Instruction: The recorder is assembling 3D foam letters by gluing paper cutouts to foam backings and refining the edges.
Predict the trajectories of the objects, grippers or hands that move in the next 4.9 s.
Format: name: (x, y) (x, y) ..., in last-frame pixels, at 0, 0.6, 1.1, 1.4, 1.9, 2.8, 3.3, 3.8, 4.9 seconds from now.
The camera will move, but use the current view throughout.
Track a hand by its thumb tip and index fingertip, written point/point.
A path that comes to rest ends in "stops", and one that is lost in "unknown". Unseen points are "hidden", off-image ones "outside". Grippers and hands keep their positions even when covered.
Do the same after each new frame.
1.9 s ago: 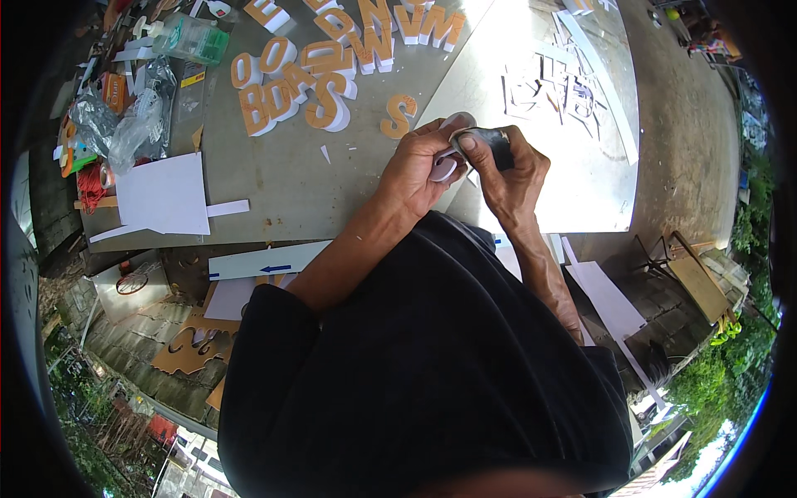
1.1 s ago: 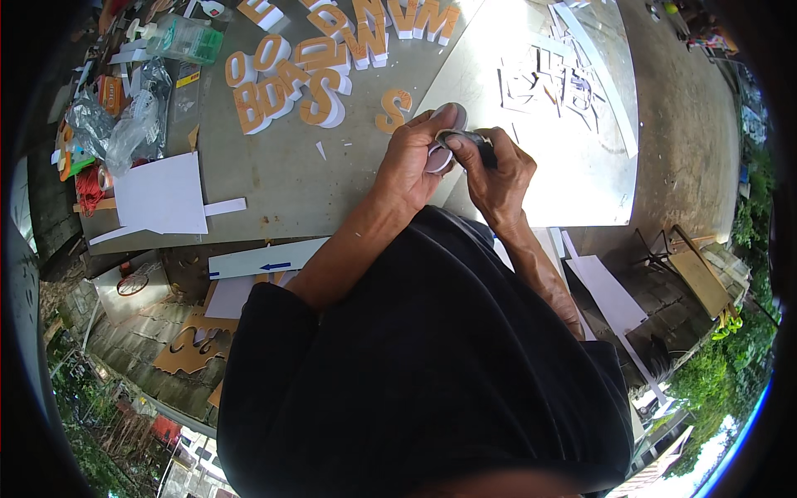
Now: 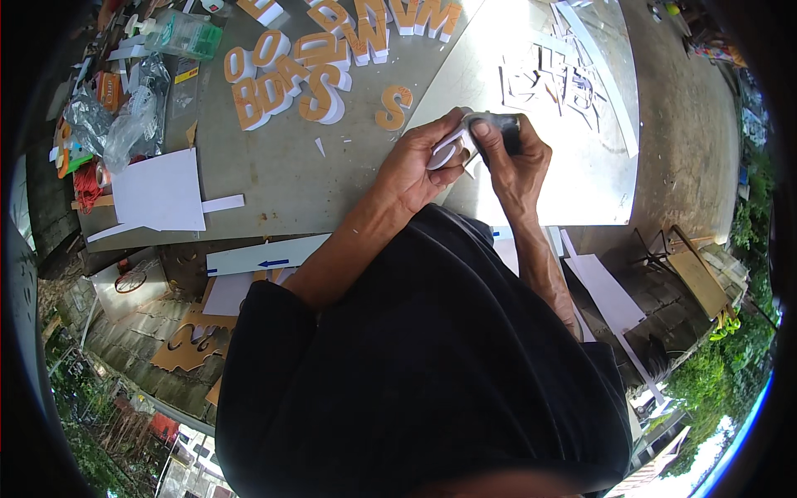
flat white foam S cutout: (450, 143) (442, 150) (445, 136) (446, 132) (449, 138) (449, 139) (435, 135) (438, 152) (463, 99)
dark folded sandpaper: (498, 131) (490, 141) (523, 115) (523, 124) (491, 128) (494, 136) (514, 116) (502, 112) (502, 112)
left hand: (449, 113)/(468, 119) (451, 121)/(451, 149) (456, 124)/(460, 121) (464, 140)/(460, 122) (470, 152)/(462, 146) (424, 133)/(435, 126) (410, 134)/(416, 129) (425, 161)/(432, 163) (384, 105)/(417, 98)
right hand: (476, 124)/(484, 130) (454, 144)/(476, 131) (510, 101)/(515, 113) (511, 108)/(514, 114) (483, 117)/(488, 119) (485, 126)/(486, 127) (519, 109)/(529, 95) (443, 149)/(443, 132) (470, 109)/(478, 100)

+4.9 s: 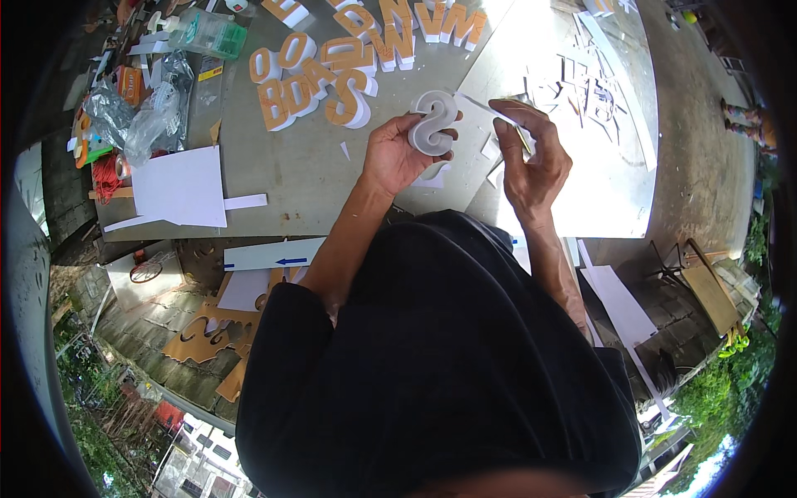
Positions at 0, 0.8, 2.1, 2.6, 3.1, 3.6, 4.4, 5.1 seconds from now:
flat white foam S cutout: (491, 112) (450, 133) (452, 139) (452, 139) (454, 140) (457, 140) (469, 182) (466, 186)
3D letter S with brown face and white sides: (432, 123) (443, 136) (446, 141) (445, 142) (448, 139) (452, 136) hidden hidden
left hand: (411, 113)/(444, 108) (417, 110)/(454, 113) (422, 114)/(457, 114) (423, 113)/(459, 116) (426, 112)/(459, 113) (456, 122)/(457, 112) (470, 171)/(469, 141) (460, 162)/(473, 144)
right hand: (497, 123)/(504, 113) (446, 174)/(454, 98) (452, 175)/(462, 100) (451, 174)/(464, 101) (453, 172)/(469, 103) (449, 171)/(464, 103) (491, 161)/(480, 148) (486, 167)/(481, 151)

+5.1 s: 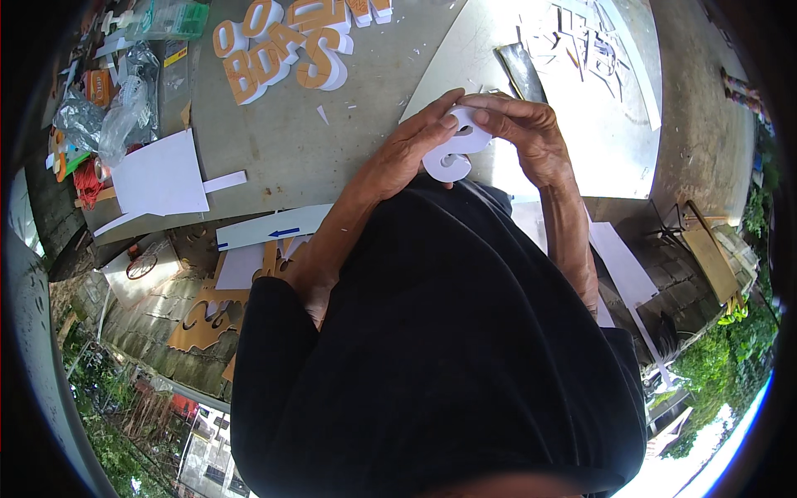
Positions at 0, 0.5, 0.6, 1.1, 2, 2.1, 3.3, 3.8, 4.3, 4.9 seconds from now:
flat white foam S cutout: (457, 144) (460, 138) (460, 137) (460, 133) (460, 131) (459, 127) hidden hidden hidden hidden
3D letter S with brown face and white sides: hidden hidden hidden hidden hidden hidden (457, 124) (440, 112) (454, 161) (448, 187)
left hand: (449, 118)/(463, 98) (453, 111)/(469, 98) (454, 108)/(473, 100) (452, 103)/(471, 108) (451, 114)/(460, 100) (451, 113)/(457, 97) (412, 99)/(451, 106) (446, 133)/(422, 77) (417, 184)/(443, 109) (421, 217)/(436, 152)
right hand: (479, 122)/(472, 105) (483, 114)/(474, 103) (483, 112)/(474, 102) (484, 106)/(473, 101) (484, 98)/(474, 94) (482, 99)/(472, 91) (458, 162)/(470, 100) (463, 157)/(478, 101) (487, 167)/(481, 123) (480, 188)/(469, 158)

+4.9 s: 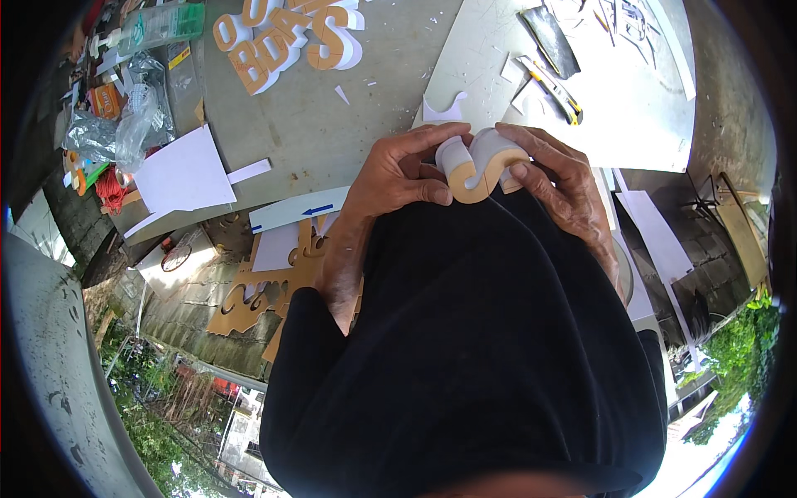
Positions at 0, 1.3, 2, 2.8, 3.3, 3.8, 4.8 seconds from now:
3D letter S with brown face and white sides: (481, 166) (475, 160) (477, 139) (497, 33) (479, 50) (500, 34) (489, 88)
left hand: (453, 200)/(465, 128) (460, 187)/(459, 130) (461, 155)/(461, 111) (475, 81)/(447, 4) (473, 82)/(455, 27) (446, 49)/(453, 25) (471, 112)/(464, 49)
right hand: (515, 167)/(501, 133) (493, 200)/(490, 129) (494, 176)/(496, 108) (533, 35)/(514, 15) (500, 104)/(506, 30) (483, 77)/(524, 24) (512, 110)/(506, 54)

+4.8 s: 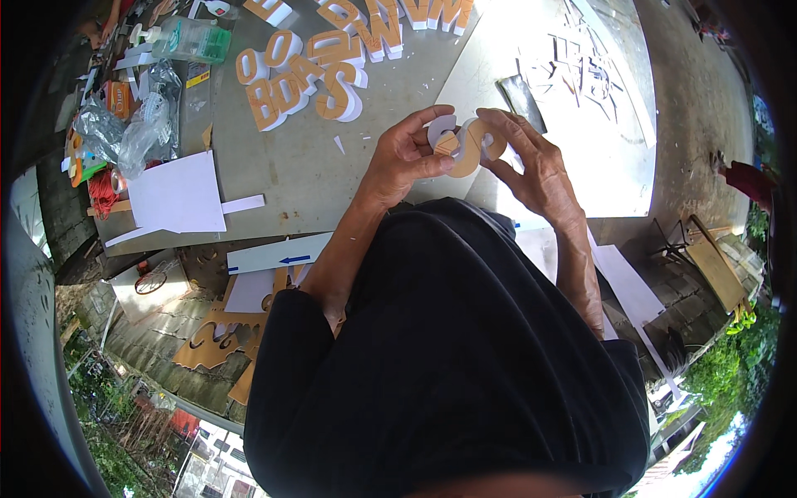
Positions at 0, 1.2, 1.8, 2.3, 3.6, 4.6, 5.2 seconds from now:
3D letter S with brown face and white sides: (467, 146) (471, 149) (464, 153) (463, 159) (466, 164) (480, 143) (467, 150)
left hand: (450, 165)/(449, 113) (433, 143)/(447, 120) (434, 155)/(439, 117) (435, 160)/(438, 119) (438, 161)/(448, 127) (451, 160)/(448, 119) (450, 160)/(446, 117)
right hand: (485, 165)/(482, 117) (477, 171)/(499, 127) (471, 184)/(495, 131) (474, 184)/(497, 137) (492, 169)/(487, 152) (516, 149)/(491, 151) (492, 158)/(491, 140)

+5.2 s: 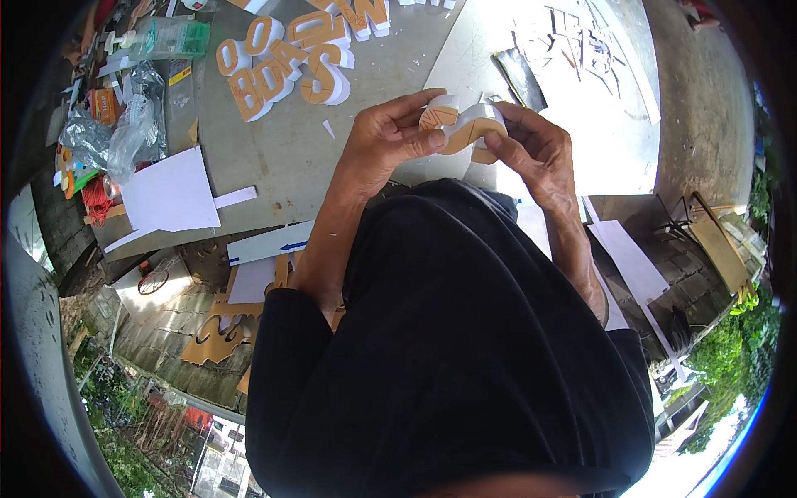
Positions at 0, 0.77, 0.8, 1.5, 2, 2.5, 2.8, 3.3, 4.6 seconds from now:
3D letter S with brown face and white sides: (463, 128) (448, 142) (448, 143) (462, 144) (469, 142) (444, 138) (433, 136) (470, 115) (485, 111)
left hand: (445, 140)/(440, 93) (425, 172)/(420, 96) (427, 172)/(421, 96) (445, 176)/(432, 94) (456, 173)/(431, 86) (423, 156)/(418, 96) (406, 145)/(416, 100) (439, 107)/(449, 108) (483, 108)/(464, 82)
right hand: (491, 136)/(490, 116) (500, 144)/(481, 130) (500, 144)/(482, 131) (486, 189)/(497, 122) (494, 177)/(505, 118) (502, 149)/(488, 125) (470, 186)/(472, 116) (488, 159)/(488, 101) (514, 130)/(492, 125)

